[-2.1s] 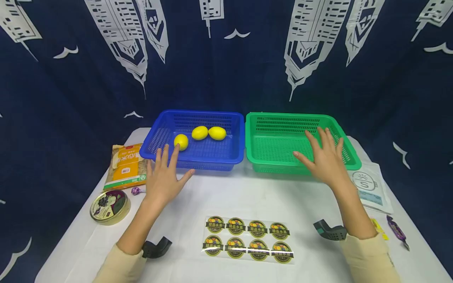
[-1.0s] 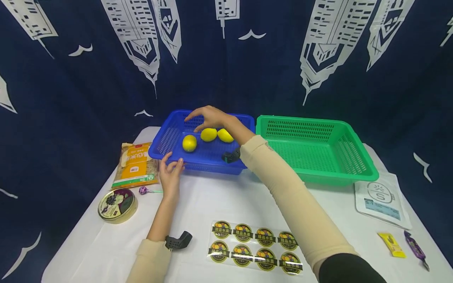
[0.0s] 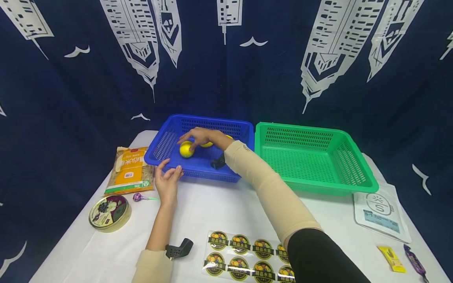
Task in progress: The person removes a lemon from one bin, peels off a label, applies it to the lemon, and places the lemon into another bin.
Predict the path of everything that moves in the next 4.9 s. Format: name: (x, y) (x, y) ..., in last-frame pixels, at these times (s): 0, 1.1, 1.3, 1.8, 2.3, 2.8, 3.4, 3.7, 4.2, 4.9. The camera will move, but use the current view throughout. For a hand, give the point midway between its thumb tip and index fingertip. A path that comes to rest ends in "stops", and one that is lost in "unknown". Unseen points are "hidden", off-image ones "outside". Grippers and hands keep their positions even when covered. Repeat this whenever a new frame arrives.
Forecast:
yellow lemon: (187, 149) (188, 151) (189, 151) (180, 138) (206, 144) (253, 198) (256, 214) (255, 213) stops
left hand: (178, 162) (179, 162) (178, 162) (179, 162) (179, 163) (180, 162) (180, 163) (178, 166) (219, 226) (219, 232)
right hand: (189, 148) (192, 152) (192, 151) (183, 139) (208, 146) (254, 197) (256, 213) (255, 212) (255, 209) (229, 230)

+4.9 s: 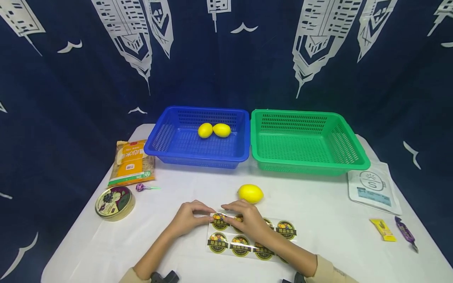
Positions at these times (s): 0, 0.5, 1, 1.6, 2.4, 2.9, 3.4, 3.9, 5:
round black and gold sticker: (219, 221) (220, 219) (224, 223) (264, 204) (252, 194) stops
left hand: (219, 216) (219, 212) (217, 209) (249, 190) (252, 193) (252, 193) (252, 193) (252, 193) (251, 189)
right hand: (227, 213) (228, 212) (237, 220) (272, 198) (258, 187) (258, 188) (258, 186) (256, 192) (256, 195)

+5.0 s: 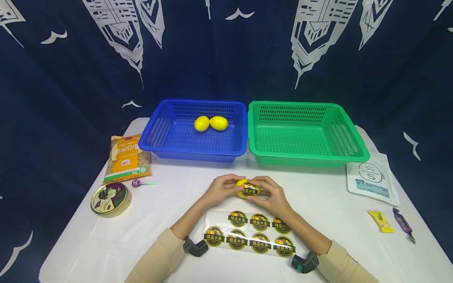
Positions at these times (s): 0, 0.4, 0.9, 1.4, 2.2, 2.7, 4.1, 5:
yellow lemon: (248, 189) (248, 188) (248, 188) (249, 189) (249, 188) (248, 189) (295, 109) (305, 133)
round black and gold sticker: (251, 189) (250, 188) (249, 188) (248, 190) (247, 190) (247, 190) (294, 110) (307, 132)
left hand: (249, 184) (246, 182) (252, 189) (254, 189) (254, 190) (253, 191) (301, 109) (316, 132)
right hand: (254, 190) (255, 189) (256, 189) (255, 189) (257, 184) (257, 185) (336, 154) (336, 154)

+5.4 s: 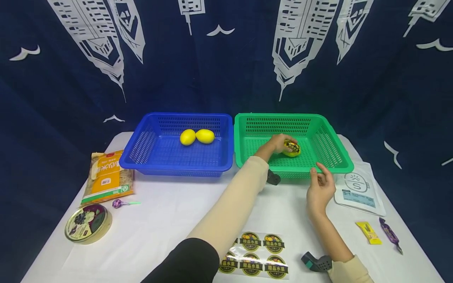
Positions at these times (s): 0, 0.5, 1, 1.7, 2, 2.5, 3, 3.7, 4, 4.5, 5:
yellow lemon: (205, 136) (205, 136) (205, 136) (205, 136) (205, 136) (202, 136) (201, 138) (215, 149) (229, 191) (234, 211) (235, 209)
left hand: (300, 146) (283, 130) (165, 152) (165, 162) (165, 163) (165, 162) (166, 162) (167, 162) (168, 163) (166, 164) (219, 224)
right hand: (320, 165) (318, 165) (280, 134) (200, 112) (197, 125) (204, 134) (203, 136) (218, 151) (232, 192) (236, 210) (241, 207)

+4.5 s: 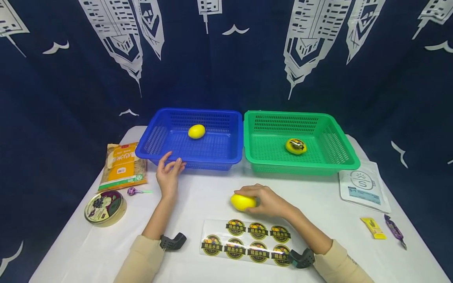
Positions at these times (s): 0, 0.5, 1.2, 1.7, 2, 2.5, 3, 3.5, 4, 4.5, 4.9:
round black and gold sticker: (236, 227) (236, 227) (237, 224) (238, 227) (255, 211) (254, 206) (248, 202) stops
left hand: (179, 156) (228, 215) (228, 215) (227, 216) (229, 201) (248, 200) (248, 200) (247, 200) (246, 200) (246, 200) (246, 195)
right hand: (245, 202) (250, 198) (245, 217) (250, 223) (263, 207) (261, 199) (254, 193) (251, 193) (251, 198) stops

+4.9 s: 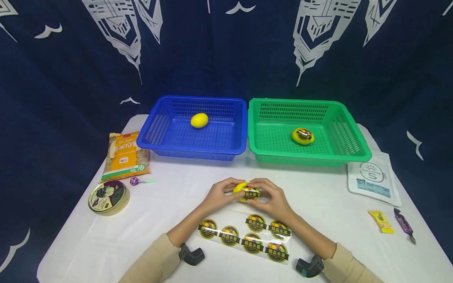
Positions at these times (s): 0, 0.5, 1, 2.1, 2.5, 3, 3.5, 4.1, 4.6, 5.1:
yellow lemon: (246, 192) (245, 192) (246, 192) (246, 192) (246, 192) (246, 192) (245, 193) (270, 130) (290, 112) (284, 127)
round black and gold sticker: (250, 193) (250, 193) (249, 192) (246, 191) (246, 191) (247, 193) (246, 193) (272, 130) (292, 111) (286, 125)
left hand: (249, 188) (249, 188) (246, 186) (252, 192) (252, 191) (252, 194) (252, 193) (277, 131) (298, 110) (293, 125)
right hand: (253, 194) (253, 195) (254, 194) (257, 187) (256, 186) (259, 190) (293, 166) (338, 153) stops

